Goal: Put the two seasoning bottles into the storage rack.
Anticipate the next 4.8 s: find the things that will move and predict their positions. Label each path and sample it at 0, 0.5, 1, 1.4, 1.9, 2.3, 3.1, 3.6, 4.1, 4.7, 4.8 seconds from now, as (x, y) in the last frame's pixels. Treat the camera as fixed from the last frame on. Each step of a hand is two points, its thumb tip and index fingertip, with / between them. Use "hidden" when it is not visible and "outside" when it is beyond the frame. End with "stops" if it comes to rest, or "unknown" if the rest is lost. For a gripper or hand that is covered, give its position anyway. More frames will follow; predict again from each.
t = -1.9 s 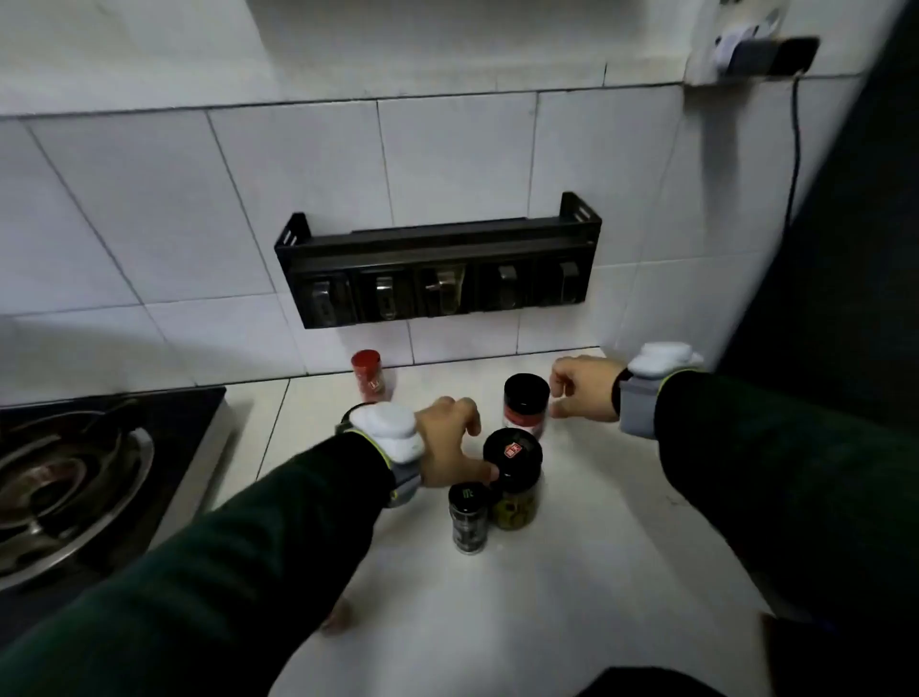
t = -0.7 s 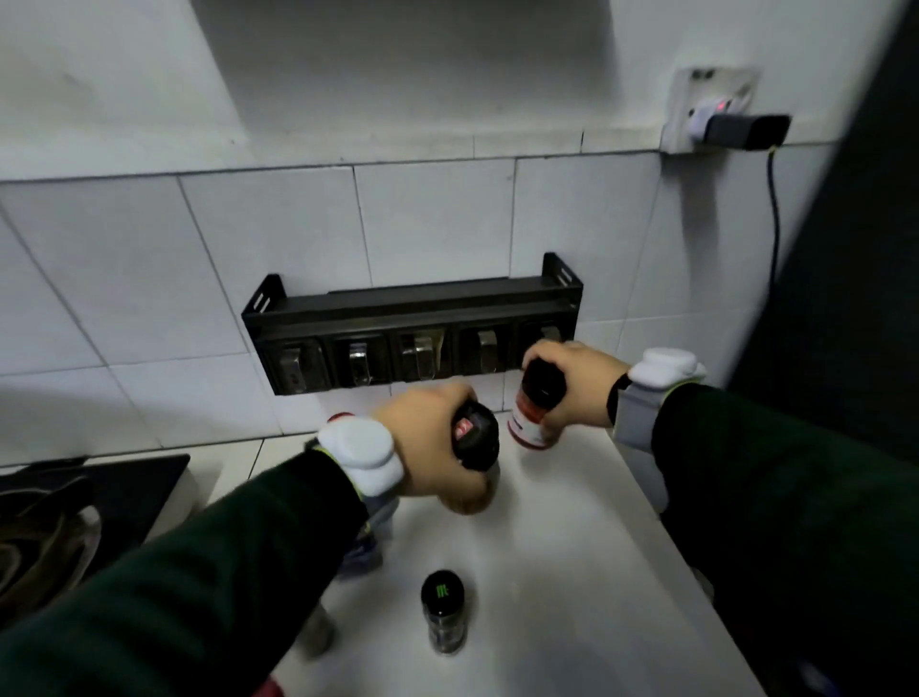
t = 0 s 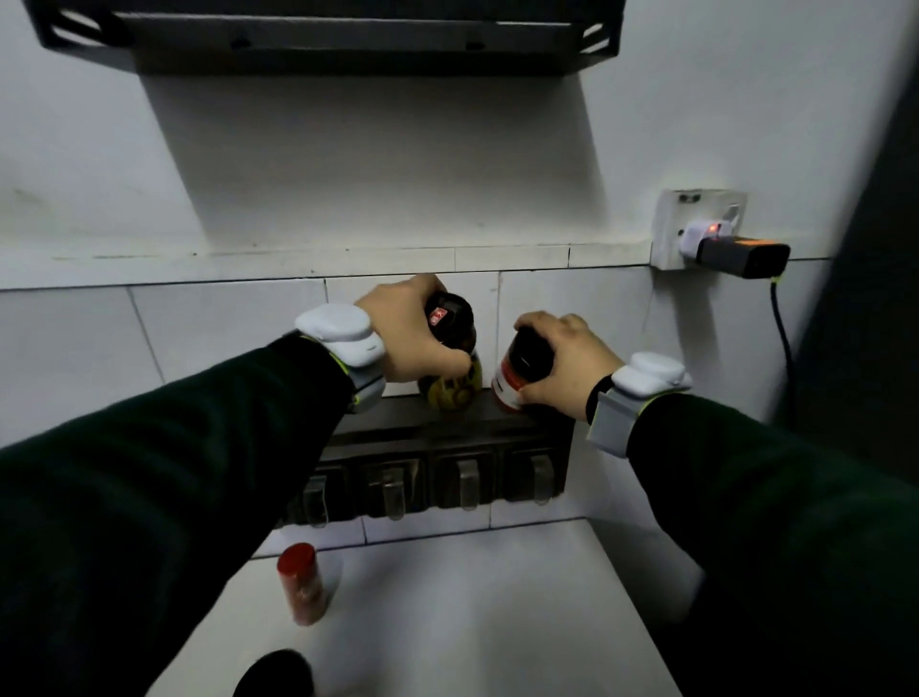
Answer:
yellow-label soybean paste jar: (449, 352) (473, 363) (471, 358) (473, 345) stops
blue-label jar with black lid: (276, 678) (276, 678) (276, 678) (276, 678) outside (306, 682) (347, 376) (371, 372) (345, 392) stops
slim spice bottle with black cap: outside outside outside outside outside outside (426, 376) (425, 373) (418, 370) stops
red seasoning shaker: (302, 583) (302, 583) (302, 583) (302, 583) (302, 583) (302, 583) (302, 583) (302, 583) (302, 583) (280, 598) (285, 594)
left hand: (471, 359)/(451, 309) (489, 368)/(458, 304) (486, 402)/(448, 350) (386, 522)/(374, 490) outside/(304, 647) outside/(313, 619) (353, 382)/(358, 310) (372, 385)/(356, 314) outside/(244, 674) outside outside
right hand: (518, 396)/(515, 323) (522, 397)/(520, 319) (527, 396)/(532, 320) (472, 493)/(463, 431) outside outside (412, 375)/(414, 338) (422, 355)/(416, 314) (343, 507)/(336, 472) (301, 622)/(289, 578) (299, 614)/(290, 550)

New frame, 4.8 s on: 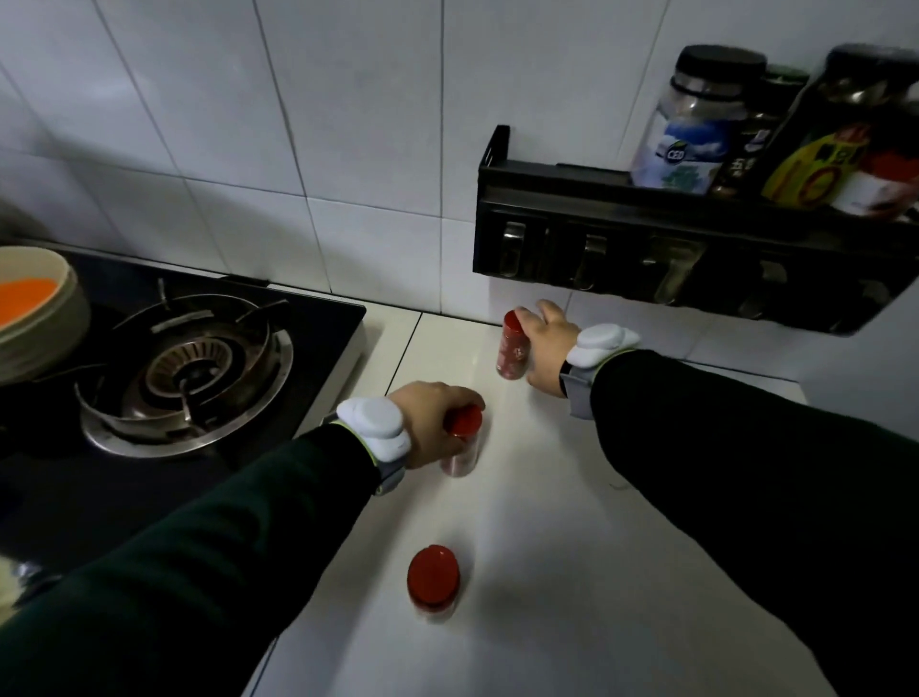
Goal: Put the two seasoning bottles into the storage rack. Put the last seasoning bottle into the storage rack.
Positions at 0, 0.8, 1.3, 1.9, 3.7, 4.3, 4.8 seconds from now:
red seasoning shaker: (514, 345) (537, 404) (562, 472) (653, 98) (631, 120) stops
red seasoning shaker: (461, 438) (466, 425) (464, 449) (571, 83) (590, 106) stops
garlic powder bottle with red cap: (434, 582) (434, 582) (434, 582) hidden hidden (520, 310) (545, 87)
left hand: (463, 441)/(481, 402) (466, 435)/(481, 397) (468, 460)/(486, 410) (576, 89)/outside unknown
right hand: (530, 363)/(522, 311) (541, 408)/(538, 385) (565, 461)/(560, 421) (650, 65)/(675, 16) unknown

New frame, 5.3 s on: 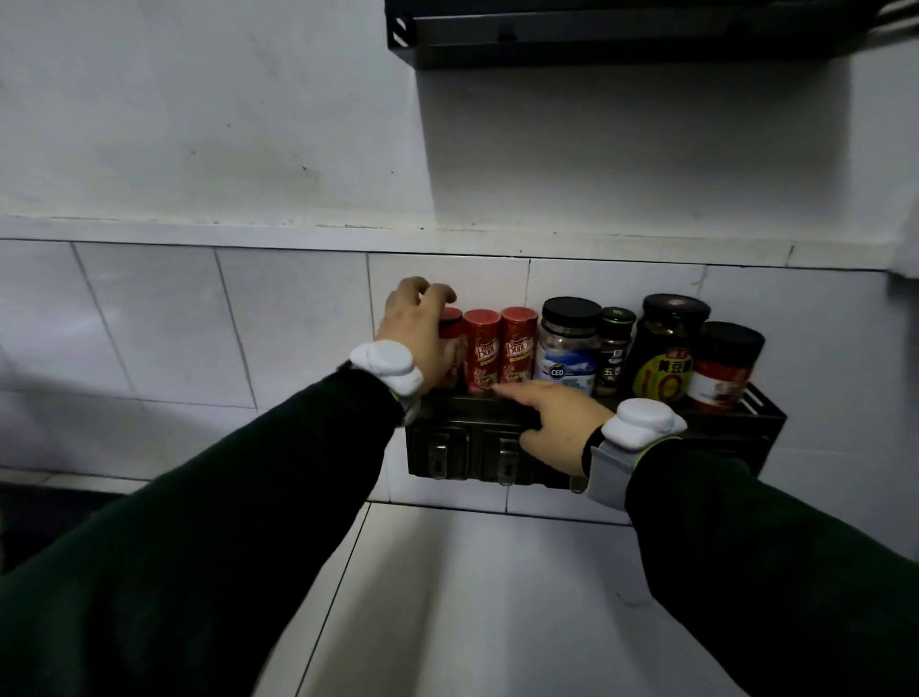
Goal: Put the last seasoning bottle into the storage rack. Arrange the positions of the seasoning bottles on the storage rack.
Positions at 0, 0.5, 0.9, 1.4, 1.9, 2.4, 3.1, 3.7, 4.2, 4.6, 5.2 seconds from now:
yellow-label soybean paste jar: (665, 349) (665, 349) (665, 349) (665, 349) (665, 349) (665, 349) (665, 349) (662, 349) (650, 382) (650, 382) (661, 354)
blue-label jar with black lid: (567, 345) (567, 345) (567, 345) (567, 345) (567, 345) (567, 345) (574, 353) (576, 355) (526, 320) (461, 325) (603, 336)
slim spice bottle with black cap: (612, 352) (612, 352) (612, 352) (612, 352) (612, 352) (612, 352) (612, 352) (612, 352) (609, 358) (547, 354) hidden
left hand: (451, 341)/(447, 302) (459, 379)/(484, 361) (478, 397)/(487, 376) (493, 455)/(506, 393) (491, 465)/(501, 390) (506, 442)/(511, 400) (581, 366)/(568, 301) (585, 380)/(576, 304) (540, 349)/(516, 259) (475, 350)/(452, 256) (615, 359)/(599, 281)
right hand: (524, 429)/(489, 377) (522, 419)/(502, 381) (569, 419)/(539, 384) (661, 472)/(636, 393) (659, 476)/(632, 390) (683, 448)/(652, 389) (678, 375)/(700, 291) (662, 362)/(680, 298) (627, 339)/(599, 316) (566, 336)/(536, 309) (674, 355)/(653, 283)

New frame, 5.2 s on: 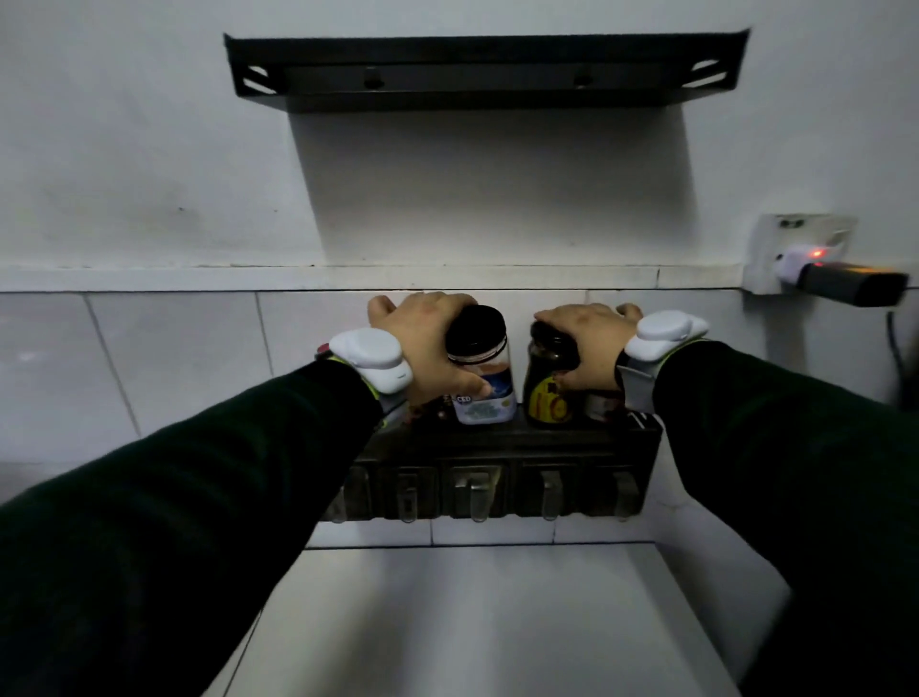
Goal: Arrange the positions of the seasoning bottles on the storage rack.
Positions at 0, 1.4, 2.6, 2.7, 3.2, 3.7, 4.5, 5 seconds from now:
yellow-label soybean paste jar: (549, 377) (607, 349) stops
short red-label jar with black lid: (602, 407) (683, 373) (484, 388) (485, 388) (475, 395) (479, 410) stops
blue-label jar with black lid: (481, 365) (556, 379) hidden hidden hidden (557, 340) stops
slim spice bottle with black cap: hidden (442, 373) (442, 373) (442, 373) (442, 373) (439, 398) (442, 384) (446, 381)
garlic powder bottle with red cap: (337, 375) (337, 375) (337, 375) (337, 375) (334, 380) (331, 387) (360, 370) (412, 383)
left hand: (492, 387)/(478, 311) (571, 394)/(552, 317) (392, 436)/(388, 438) (391, 436)/(388, 438) (333, 374)/(323, 356) (341, 373)/(331, 333) (375, 357)/(369, 311) (418, 377)/(407, 346)
right hand: (557, 377)/(536, 309) (653, 374)/(681, 337) (478, 399)/(499, 345) (490, 400)/(489, 349) (449, 367)/(455, 319) (415, 380)/(396, 338) (425, 374)/(411, 323) (448, 377)/(436, 334)

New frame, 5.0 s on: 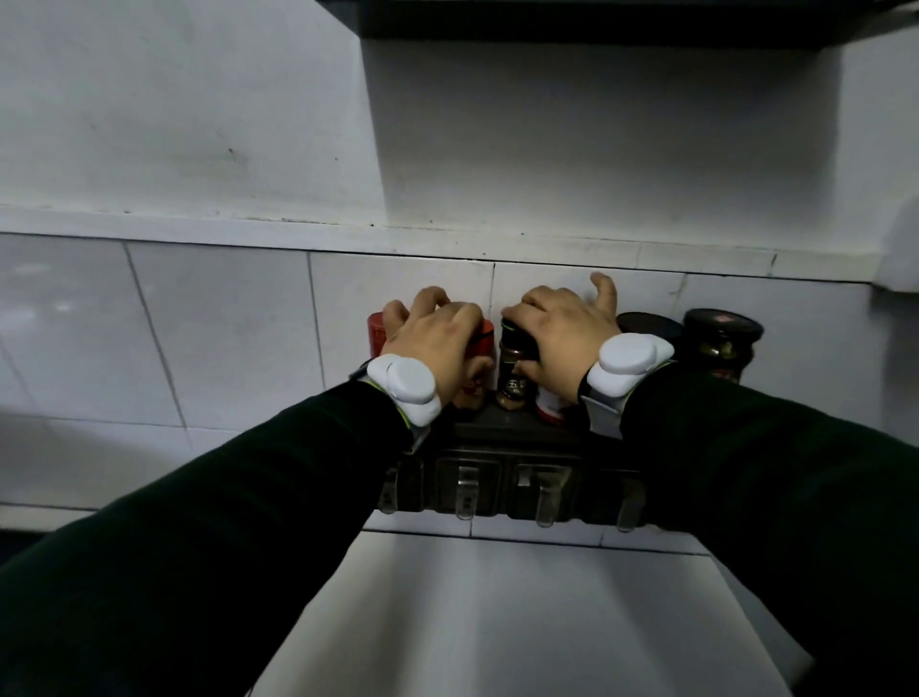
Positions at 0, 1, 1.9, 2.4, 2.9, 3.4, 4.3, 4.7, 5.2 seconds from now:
yellow-label soybean paste jar: (719, 345) (719, 345) (719, 345) (719, 345) hidden hidden (714, 376) (712, 372) (708, 369)
short red-label jar with black lid: (553, 402) hidden (565, 390) (558, 395) (573, 379) (567, 379) stops
blue-label jar with black lid: (649, 329) (649, 329) (649, 329) (649, 329) (642, 376) (644, 373) (650, 373) stops
red seasoning shaker: (379, 332) (388, 356) hidden hidden (392, 355) stops
left hand: (486, 360)/(474, 323) (404, 367)/(382, 308) (463, 361)/(471, 307) (472, 365)/(477, 312) (578, 377)/(587, 323) (571, 379)/(590, 335) (613, 385)/(617, 310) (636, 380)/(654, 311) (640, 387)/(652, 306)
right hand: (517, 362)/(506, 312) (446, 355)/(432, 302) (532, 335)/(510, 295) (525, 351)/(511, 302) (655, 374)/(622, 314) (664, 381)/(642, 295) (708, 385)/(689, 295) (708, 381)/(694, 309) (712, 380)/(705, 297)

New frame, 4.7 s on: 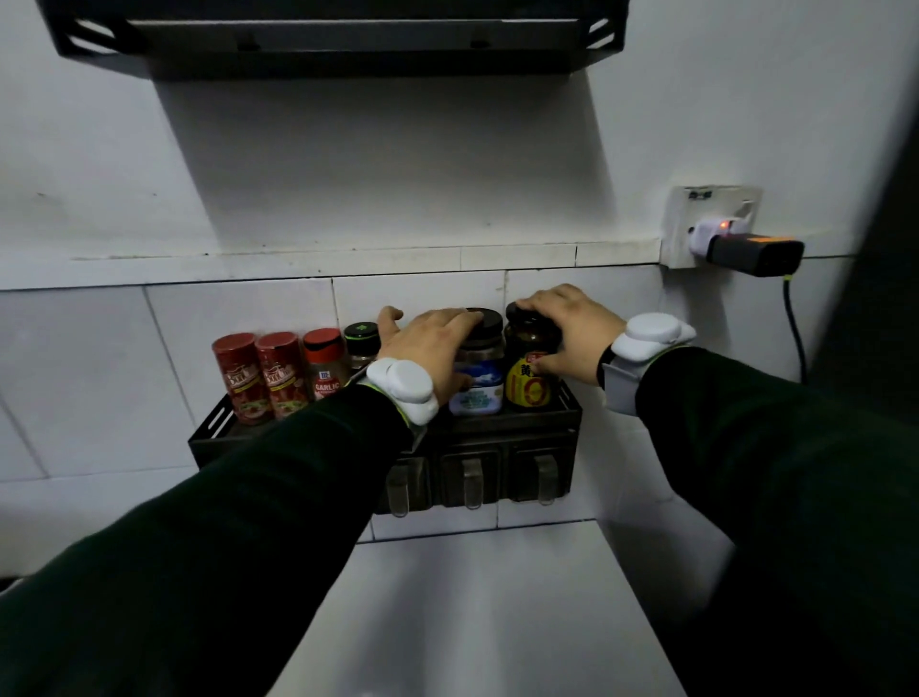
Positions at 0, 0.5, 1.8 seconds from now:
left hand: (469, 371)/(478, 307) (472, 376)/(473, 303) (322, 507)/(342, 413)
right hand: (532, 363)/(517, 301) (535, 362)/(522, 289) (468, 477)/(441, 410)

